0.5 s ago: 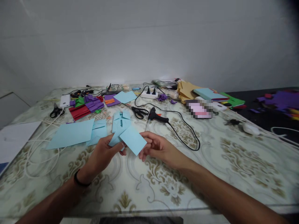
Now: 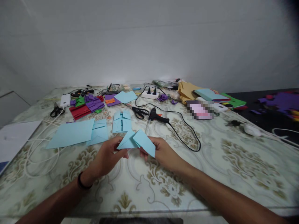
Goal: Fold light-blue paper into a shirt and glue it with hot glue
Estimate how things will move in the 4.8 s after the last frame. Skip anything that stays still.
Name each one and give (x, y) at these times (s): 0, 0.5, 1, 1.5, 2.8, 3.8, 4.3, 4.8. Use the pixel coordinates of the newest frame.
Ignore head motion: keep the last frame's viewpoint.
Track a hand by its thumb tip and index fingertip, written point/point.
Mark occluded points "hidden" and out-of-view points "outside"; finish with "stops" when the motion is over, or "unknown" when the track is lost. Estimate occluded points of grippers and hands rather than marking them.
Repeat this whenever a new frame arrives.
folded light-blue paper: (136, 142) (140, 135) (131, 146) (131, 147) (122, 139) (130, 147) (138, 140) (138, 149)
left hand: (128, 150)/(127, 151) (126, 141)/(132, 147) (132, 151)/(126, 161) (134, 155)/(132, 161) (126, 145)/(120, 153) (133, 155)/(134, 155) (124, 146)/(122, 149) (128, 144)/(133, 139)
right hand: (141, 152)/(141, 153) (139, 147)/(143, 150) (138, 164)/(146, 163) (135, 161)/(142, 163) (143, 149)/(147, 146) (137, 158)/(140, 161) (144, 152)/(147, 155) (139, 159)/(143, 159)

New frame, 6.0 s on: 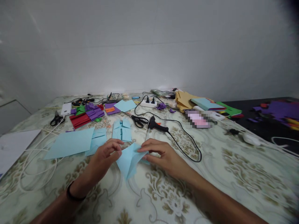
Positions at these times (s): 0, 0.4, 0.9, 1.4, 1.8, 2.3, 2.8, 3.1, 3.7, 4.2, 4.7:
folded light-blue paper: (130, 159) (134, 155) (133, 157) (133, 157) (132, 158) (130, 155) (129, 156) (129, 156) (128, 158) (128, 157) (131, 152)
left hand: (122, 151)/(120, 154) (125, 160)/(131, 157) (125, 164)/(131, 157) (129, 167)/(137, 157) (133, 175)/(132, 161) (126, 160)/(125, 157) (127, 160)/(120, 164) (129, 161)/(123, 167) (127, 159)/(117, 169) (128, 160)/(117, 169) (122, 149)/(126, 142)
right hand: (141, 155)/(137, 152) (145, 149)/(140, 148) (146, 156)/(141, 150) (145, 160)/(140, 156) (143, 157)/(140, 158) (142, 159)/(142, 161) (141, 160)/(141, 154) (140, 158)/(140, 159) (140, 156)/(140, 162) (139, 158)/(140, 164) (149, 148)/(145, 147)

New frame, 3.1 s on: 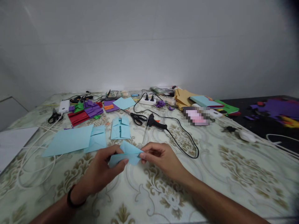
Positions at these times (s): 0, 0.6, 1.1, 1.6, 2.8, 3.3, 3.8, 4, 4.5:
folded light-blue paper: (128, 153) (127, 154) (127, 154) (130, 149) (132, 154) (134, 159) (135, 161) (135, 162) (132, 159)
left hand: (127, 158)/(122, 163) (126, 155)/(116, 165) (127, 156)/(116, 166) (120, 146)/(125, 139) (119, 151)/(123, 150) (121, 149)/(122, 145) (123, 154)/(121, 157) (126, 157)/(118, 157) (128, 160)/(130, 155)
right hand: (139, 155)/(139, 156) (139, 153)/(138, 158) (138, 154)/(139, 160) (148, 145)/(143, 144) (140, 152)/(144, 157) (137, 160)/(143, 167) (137, 164)/(144, 170) (137, 163)/(145, 171) (141, 159)/(137, 160)

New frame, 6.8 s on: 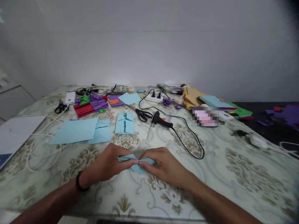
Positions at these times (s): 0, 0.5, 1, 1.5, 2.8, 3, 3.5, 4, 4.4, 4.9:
folded light-blue paper: (138, 163) (136, 161) (132, 146) (133, 149) (131, 152) (134, 152) (135, 156) (128, 148) (130, 146) (136, 142)
left hand: (134, 159)/(127, 166) (133, 158)/(135, 161) (121, 146)/(125, 146) (127, 169)/(133, 130) (133, 156)/(129, 164) (134, 157)/(123, 165) (134, 161)/(125, 167) (128, 153)/(124, 160) (130, 152)/(128, 159) (119, 141)/(133, 135)
right hand: (138, 162)/(139, 166) (139, 161)/(139, 164) (154, 143)/(150, 153) (148, 154)/(151, 160) (148, 148)/(148, 156) (142, 158)/(145, 159) (144, 161)/(147, 162) (159, 149)/(158, 149) (147, 151)/(147, 148) (154, 145)/(150, 145)

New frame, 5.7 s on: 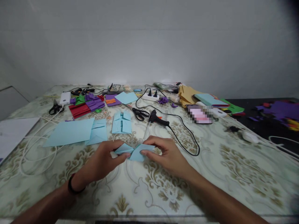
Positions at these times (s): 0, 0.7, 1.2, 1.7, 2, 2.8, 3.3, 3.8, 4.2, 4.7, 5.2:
folded light-blue paper: (135, 151) (137, 152) (135, 156) (136, 150) (135, 148) (138, 153) (134, 149) (135, 152) (134, 155) (136, 163) (135, 161)
left hand: (127, 151)/(118, 159) (127, 150)/(131, 152) (130, 157)/(134, 162) (123, 150)/(126, 156) (120, 147)/(123, 153) (128, 153)/(130, 150) (121, 143)/(122, 147) (119, 142)/(122, 144) (127, 148)/(129, 150) (131, 156)/(133, 161) (126, 153)/(129, 158)
right hand: (141, 150)/(141, 149) (143, 157)/(139, 158) (137, 161)/(136, 163) (143, 155)/(143, 157) (146, 151)/(146, 154) (142, 150)/(144, 151) (147, 148)/(142, 151) (139, 149)/(145, 157) (141, 153)/(138, 158) (138, 159)/(137, 162) (142, 155)/(142, 159)

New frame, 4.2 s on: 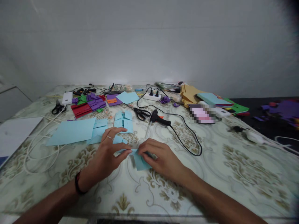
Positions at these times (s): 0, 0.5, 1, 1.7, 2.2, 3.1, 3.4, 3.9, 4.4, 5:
folded light-blue paper: (135, 154) (137, 162) (136, 161) (136, 161) (139, 158) (138, 169) (139, 165) (142, 157) (146, 151) (138, 163)
left hand: (128, 147)/(130, 150) (133, 156)/(135, 161) (128, 152)/(130, 157) (130, 151)/(133, 155) (129, 150)/(131, 153) (132, 159)/(134, 164) (129, 156)/(132, 161) (124, 150)/(127, 155) (119, 144)/(122, 146) (131, 152)/(122, 161)
right hand: (143, 152)/(140, 158) (140, 158)/(139, 161) (143, 155)/(144, 158) (140, 156)/(140, 159) (142, 154)/(142, 157) (137, 163)/(140, 166) (142, 160)/(143, 164) (147, 153)/(147, 156) (152, 150)/(151, 153) (141, 156)/(141, 159)

